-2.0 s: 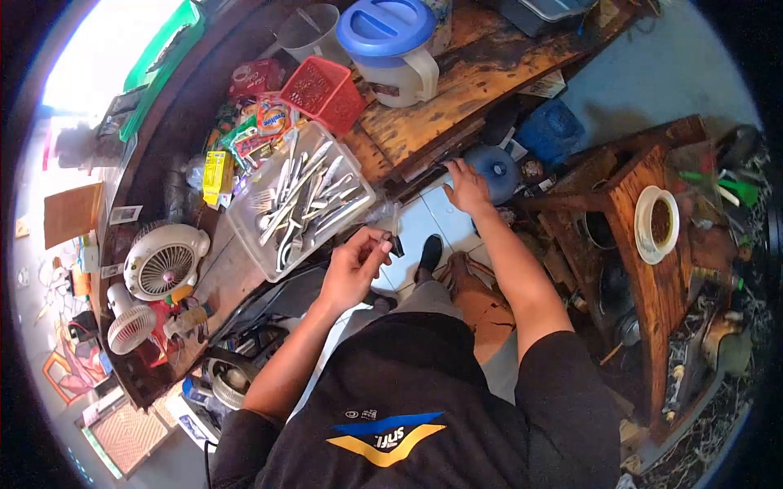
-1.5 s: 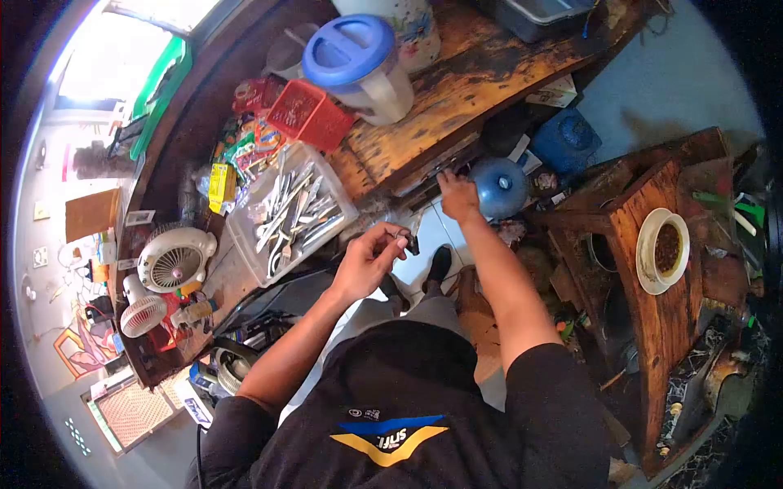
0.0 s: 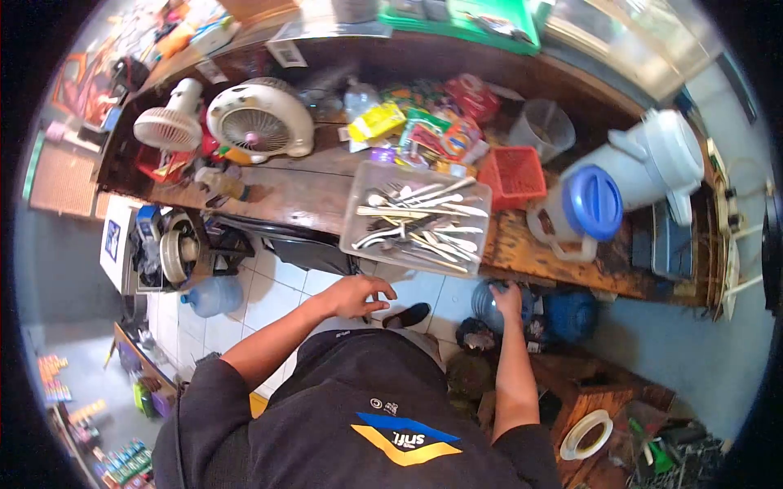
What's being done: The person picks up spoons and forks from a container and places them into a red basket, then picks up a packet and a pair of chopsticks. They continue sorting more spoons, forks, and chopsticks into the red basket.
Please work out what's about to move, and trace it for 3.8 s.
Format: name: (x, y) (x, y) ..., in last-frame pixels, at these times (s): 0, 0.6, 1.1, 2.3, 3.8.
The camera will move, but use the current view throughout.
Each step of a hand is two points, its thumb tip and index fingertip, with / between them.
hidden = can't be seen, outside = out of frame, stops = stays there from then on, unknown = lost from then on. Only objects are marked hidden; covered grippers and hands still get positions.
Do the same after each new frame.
clear plastic cutlery container: (416, 218) (416, 218) (416, 218) (416, 218) (365, 200)
small spray bottle: (220, 182) (220, 182) (208, 172) (201, 173) (201, 173)
left hand: (387, 307)/(392, 296) (223, 197)/(212, 186) (218, 186)/(206, 171) (213, 155)/(207, 144) (295, 201)/(293, 199)
right hand: (486, 286)/(501, 280) (308, 278)/(313, 269) (253, 189)/(255, 168) (232, 123)/(221, 97) (406, 257)/(428, 225)

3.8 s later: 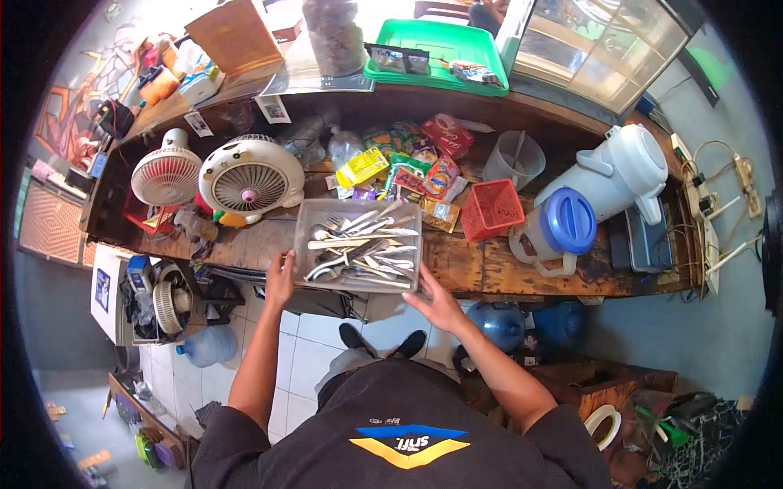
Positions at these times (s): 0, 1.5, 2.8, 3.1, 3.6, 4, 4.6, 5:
small red plastic basket: (493, 209) (474, 251) (466, 259) (461, 252) stops
metal spoon: hidden hidden hidden hidden hidden hidden (374, 275) (339, 268)
left hand: (291, 250)/(288, 248) (297, 253)/(294, 243) (299, 243)/(286, 230) (317, 252)/(306, 236) (304, 255)/(303, 244) (314, 256)/(312, 246) (315, 256)/(315, 247) (321, 260)/(322, 252)
right hand: (404, 294)/(420, 262) (466, 270)/(467, 264) (458, 277)/(462, 272) (453, 277)/(457, 265) (438, 291)/(439, 284) (356, 264)/(361, 253) (387, 286)/(390, 284) (355, 282)/(361, 280)

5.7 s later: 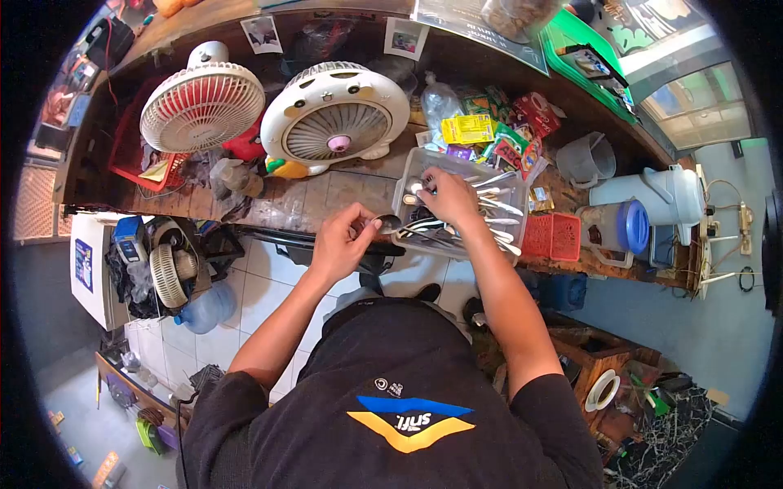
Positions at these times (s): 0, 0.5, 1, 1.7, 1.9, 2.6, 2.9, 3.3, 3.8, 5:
metal spoon: (396, 226) (385, 212) (399, 209) (513, 210) (576, 217) hidden hidden hidden hidden hidden
metal spoon: (423, 187) (442, 173) (466, 207) (574, 237) (615, 240) (562, 227) (567, 226) (567, 224) (580, 229) (575, 228)
left hand: (377, 224)/(369, 224) (363, 206)/(359, 207) (370, 193)/(369, 188) (486, 189)/(494, 180) (556, 197)/(568, 191) (577, 224)/(581, 218) (572, 222)/(577, 213) (568, 230)/(576, 216) (564, 245)/(571, 235) (415, 220)/(415, 211)
right hand: (419, 193)/(426, 179) (441, 181)/(446, 176) (468, 220)/(474, 210) (582, 253)/(589, 242) (624, 251)/(628, 246) (573, 238)/(574, 232) (578, 238)/(581, 228) (577, 237)/(584, 223) (595, 241)/(604, 233) (476, 241)/(480, 229)

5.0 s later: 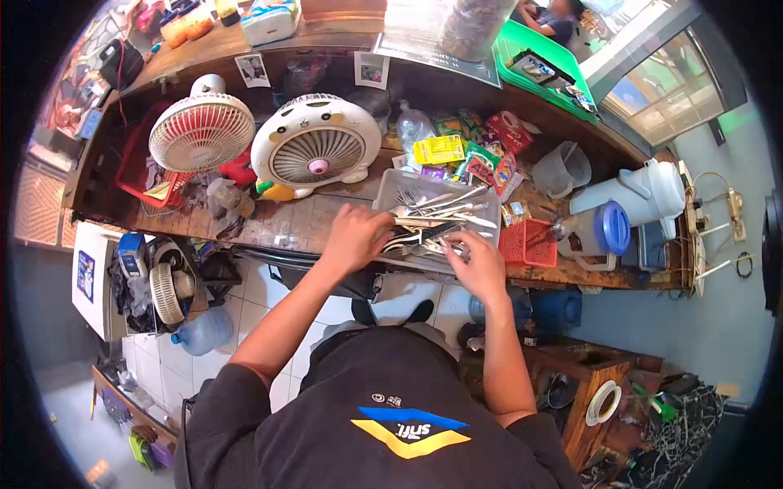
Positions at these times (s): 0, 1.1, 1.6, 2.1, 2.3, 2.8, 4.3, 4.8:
metal table knife: (416, 221) (426, 222) (387, 207) (433, 219) (444, 230) (493, 230) (444, 220) (499, 232)
slim metal utensil: hidden hidden hidden hidden hidden (403, 202) (406, 213) (456, 206)
left hand: (388, 234)/(387, 226) (396, 221)/(392, 218) (343, 210)/(338, 214) (383, 234)/(383, 235) (396, 243)/(394, 238) (397, 203)/(392, 193) (390, 208)/(398, 194) (430, 201)/(444, 191)
right hand: (445, 250)/(450, 240) (459, 254)/(462, 239) (427, 237)/(426, 221) (445, 215)/(439, 213) (472, 223)/(468, 224) (497, 227)/(494, 226) (442, 227)/(443, 222) (503, 236)/(505, 232)

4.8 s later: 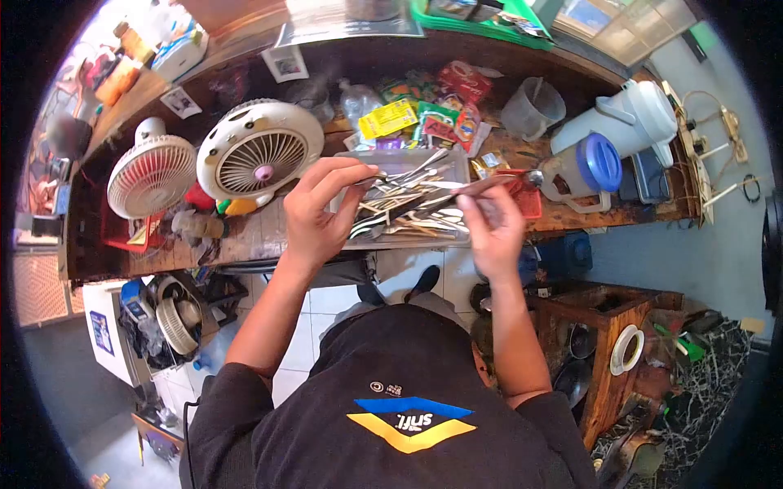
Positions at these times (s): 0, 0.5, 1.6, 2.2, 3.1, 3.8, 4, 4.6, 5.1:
metal table knife: (458, 194) (560, 191) (533, 186) stops
slim metal utensil: (389, 181) (529, 168) (522, 174) hidden hidden hidden hidden hidden hidden
metal fork: hidden hidden hidden hidden hidden (367, 176) (364, 175) (361, 175) (347, 179)
metal fork: hidden hidden hidden hidden hidden hidden hidden (384, 168) (364, 184)
left hand: (361, 182)/(370, 169) (521, 170)/(526, 158) (512, 180)/(519, 163) (470, 181)/(476, 174) (354, 198)/(341, 188) (360, 178)/(348, 163) (356, 182)/(347, 164) (344, 190)/(345, 180) (326, 189)/(326, 178)
right hand: (460, 199)/(462, 193) (555, 197)/(558, 196) (535, 193)/(546, 183) (531, 200)/(540, 196) (383, 189)/(387, 174) (379, 183)/(376, 167) (380, 181)/(377, 165) (388, 162)/(382, 153) (375, 178)/(369, 169)

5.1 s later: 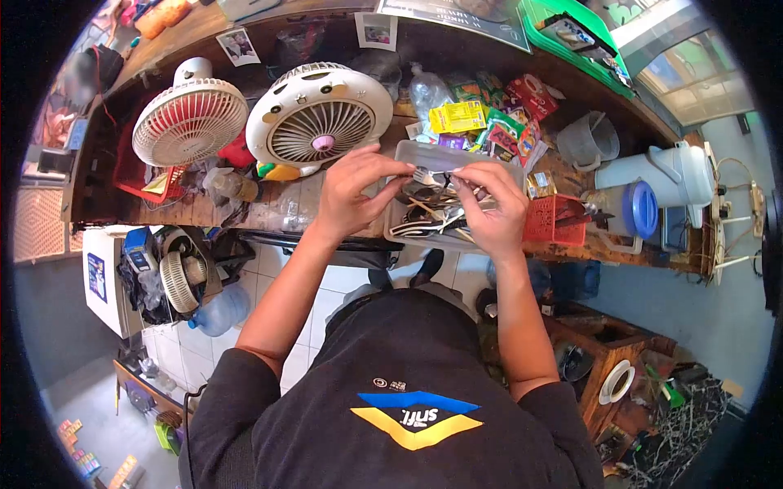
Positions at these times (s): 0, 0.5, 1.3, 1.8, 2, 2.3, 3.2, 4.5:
metal fork: (428, 175) (468, 174) (614, 216) (591, 215) (592, 216) (592, 214) hidden hidden
metal fork: (448, 186) (468, 214) (608, 233) (585, 230) (585, 226) (588, 224) hidden hidden
left hand: (401, 180)/(407, 169) (431, 177)/(440, 171) (600, 210)/(615, 209) (581, 219)/(592, 214) (580, 217)/(591, 210) (578, 219)/(592, 210) (562, 209)/(564, 193) (566, 201)/(571, 197)
right hand: (459, 182)/(458, 173) (478, 212)/(479, 204) (611, 237)/(619, 232) (586, 233)/(590, 228) (586, 231)/(591, 224) (588, 231)/(592, 224) (586, 229)/(594, 217) (574, 217)/(588, 199)

